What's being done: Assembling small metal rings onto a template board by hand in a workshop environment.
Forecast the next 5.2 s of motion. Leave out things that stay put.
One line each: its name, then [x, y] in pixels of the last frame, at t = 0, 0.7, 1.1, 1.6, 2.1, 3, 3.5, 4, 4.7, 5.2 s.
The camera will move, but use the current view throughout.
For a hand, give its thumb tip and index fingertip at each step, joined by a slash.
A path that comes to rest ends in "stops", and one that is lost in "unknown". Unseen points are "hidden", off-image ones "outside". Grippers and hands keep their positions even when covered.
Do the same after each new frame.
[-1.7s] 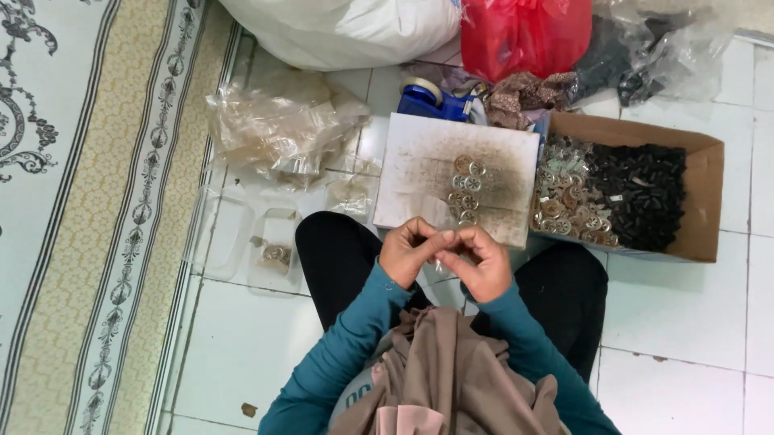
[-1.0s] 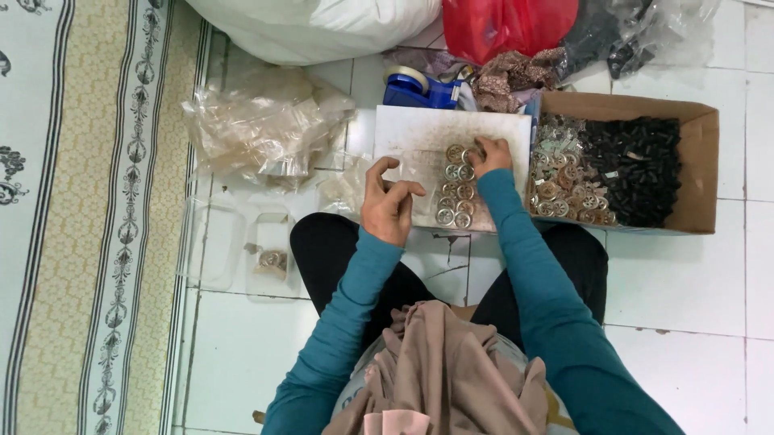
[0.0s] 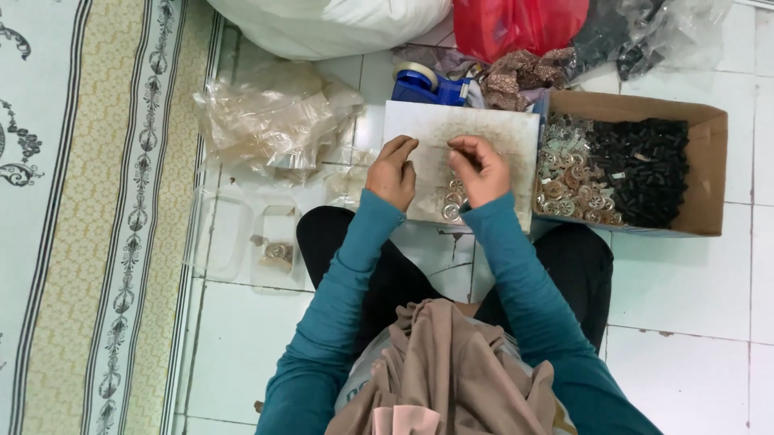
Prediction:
metal ring buckle: [464, 148] [470, 143] [440, 147] hidden hidden hidden hidden hidden hidden hidden
metal ring buckle: [470, 172] [470, 172] [472, 170] [474, 169] [485, 161] hidden hidden hidden hidden hidden
metal ring buckle: [457, 169] [457, 169] [457, 169] [457, 169] [457, 169] [462, 166] [478, 140] hidden hidden hidden
metal ring buckle: [469, 188] [469, 188] [469, 188] [469, 188] [469, 188] [469, 188] [469, 188] [469, 188] [481, 152] hidden
left hand: [406, 160]/[416, 139] [412, 159]/[423, 133] [423, 152]/[430, 132] [415, 154]/[424, 126] [422, 161]/[433, 131] [419, 162]/[425, 139] [424, 153]/[431, 129] [410, 164]/[419, 134] [417, 151]/[423, 125] [413, 157]/[423, 125]
right hand: [452, 152]/[451, 140] [479, 139]/[480, 134] [445, 143]/[448, 133] [472, 169]/[475, 155] [489, 157]/[493, 148] [459, 167]/[465, 155] [486, 136]/[492, 124] [489, 161]/[487, 148] [485, 149]/[492, 138] [472, 146]/[471, 134]

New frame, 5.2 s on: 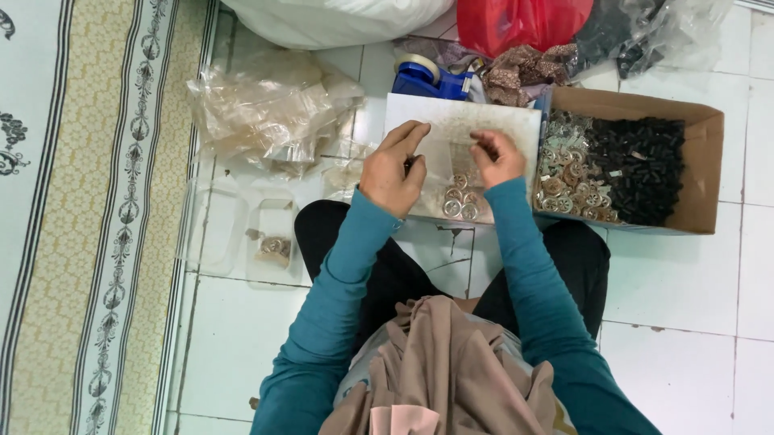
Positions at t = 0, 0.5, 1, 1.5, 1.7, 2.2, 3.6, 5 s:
metal ring buckle: [460, 181] [461, 181] [437, 143] hidden hidden hidden hidden hidden
metal ring buckle: [470, 198] [470, 198] [470, 198] [470, 198] [469, 203] [484, 182] hidden hidden
metal ring buckle: [469, 211] [469, 211] [469, 211] [469, 211] [469, 211] [469, 211] [484, 162] hidden
metal ring buckle: [453, 196] [453, 196] [453, 196] [453, 196] [453, 196] [453, 196] [453, 196] [430, 150]
right hand: [474, 143]/[473, 131] [459, 178]/[461, 168] [442, 144]/[449, 132] [468, 208]/[473, 191] [466, 215]/[470, 198] [482, 180]/[495, 170] [472, 161]/[483, 145] [447, 145]/[448, 121]

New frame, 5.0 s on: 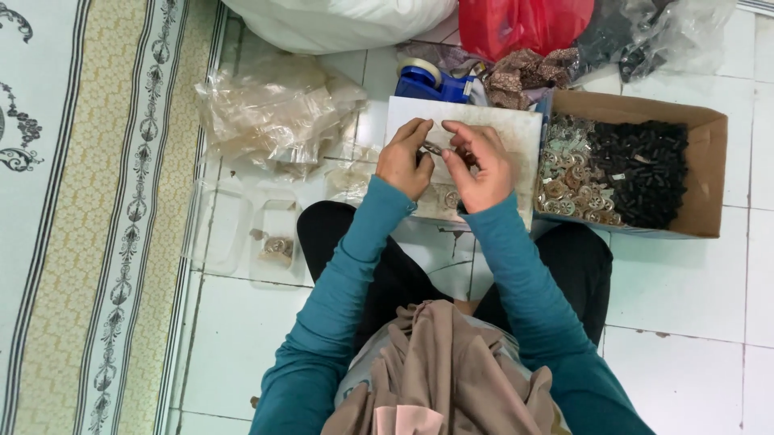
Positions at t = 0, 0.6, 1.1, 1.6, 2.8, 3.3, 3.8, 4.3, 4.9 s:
small clear plastic bag: [437, 163] [429, 161] [437, 157] [437, 155] [461, 171] [459, 123] [447, 193] [442, 195] [449, 196]
metal ring buckle: [451, 201] [456, 197] [468, 179] hidden hidden hidden hidden hidden hidden
left hand: [426, 154]/[431, 118] [412, 155]/[416, 124] [425, 154]/[429, 120] [420, 148]/[422, 112] [393, 176]/[393, 157] [396, 188]/[396, 174] [433, 206]/[425, 193] [425, 213]/[426, 195] [425, 217]/[423, 196]
right hand: [448, 145]/[449, 121] [454, 200]/[457, 186] [468, 177]/[480, 168] [457, 170]/[459, 128] [468, 156]/[476, 148] [480, 126]/[480, 123] [483, 222]/[460, 202] [440, 183]/[442, 160] [475, 200]/[469, 179]

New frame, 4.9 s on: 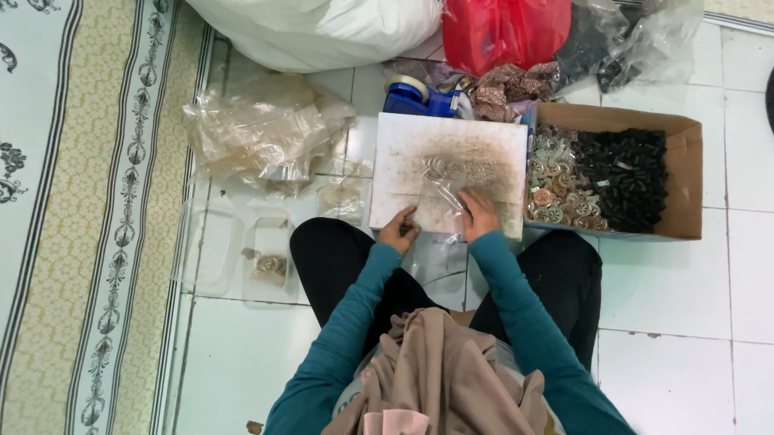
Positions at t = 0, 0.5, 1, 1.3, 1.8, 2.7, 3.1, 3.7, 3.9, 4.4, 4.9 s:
small clear plastic bag: [440, 208] [437, 208] [435, 211] [438, 202] [440, 192] [442, 187] [441, 190] [444, 189] [443, 189] [443, 183] [442, 181]
left hand: [417, 229]/[414, 209] [406, 233]/[411, 217] [403, 235]/[412, 220] [412, 231]/[427, 207] [419, 209]/[420, 200] [444, 230]/[443, 195] [443, 230]/[443, 196] [429, 221]/[440, 204] [426, 220]/[438, 203] [422, 197]/[424, 192] [416, 189]/[418, 173]
right hand: [465, 210]/[458, 191] [459, 240]/[447, 218] [455, 235]/[443, 224] [463, 224]/[451, 215] [458, 210]/[465, 199] [455, 217]/[457, 195] [446, 215]/[449, 193] [440, 231]/[450, 193] [445, 225]/[451, 193] [460, 195]/[462, 196] [460, 193]/[473, 186]

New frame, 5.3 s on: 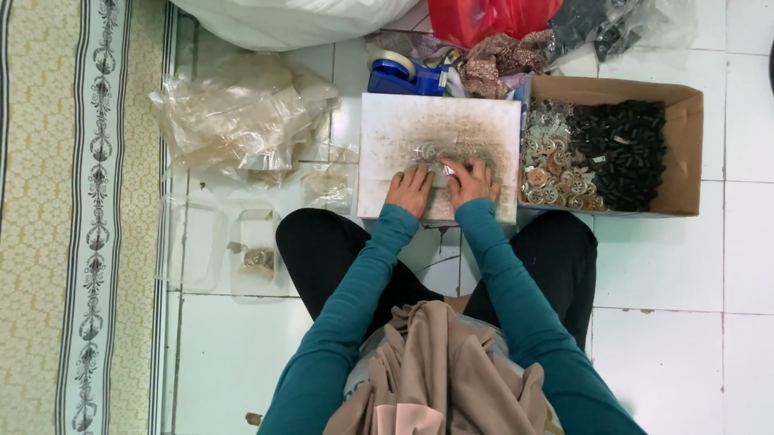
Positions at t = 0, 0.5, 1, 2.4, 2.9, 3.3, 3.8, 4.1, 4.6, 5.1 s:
left hand: [427, 182]/[432, 173] [426, 182]/[429, 174] [419, 184]/[423, 177] [406, 179]/[415, 174] [414, 178]/[408, 175] [415, 177]/[404, 177] [411, 180]/[412, 173] [417, 180]/[412, 173] [417, 177]/[409, 174] [427, 178]/[407, 169]
right hand: [450, 176]/[443, 161] [439, 191]/[441, 171] [442, 190]/[445, 174] [449, 180]/[449, 170] [450, 175]/[456, 176] [450, 172]/[459, 172] [451, 179]/[450, 172] [449, 180]/[451, 168] [445, 178]/[449, 170] [443, 175]/[448, 171]

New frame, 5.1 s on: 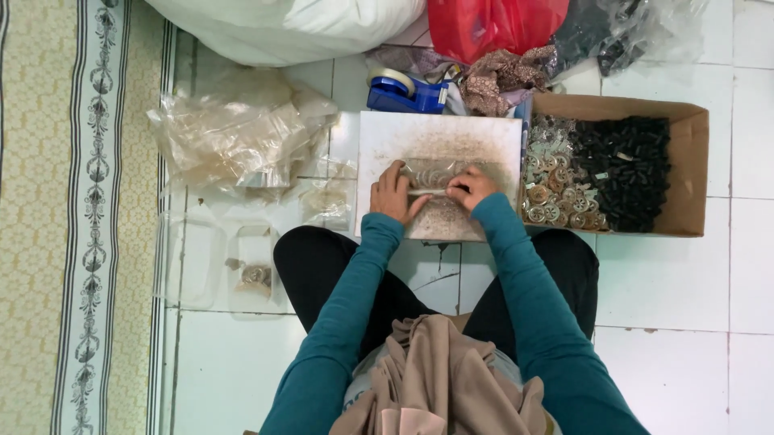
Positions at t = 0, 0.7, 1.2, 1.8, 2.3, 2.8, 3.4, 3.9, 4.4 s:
piece of clear tape: hidden hidden hidden [445, 94] [449, 98] [454, 98] [456, 184] [440, 189] [440, 188]
left hand: [428, 195]/[409, 185] [432, 189]/[434, 169] stops
right hand: [446, 190]/[450, 186] [448, 165]/[450, 166] [437, 91]/[436, 90] [438, 88]/[440, 89] [452, 98]/[456, 103] [458, 93]/[461, 96] [462, 183]/[459, 181] [445, 188]/[445, 182] [440, 188]/[446, 181]

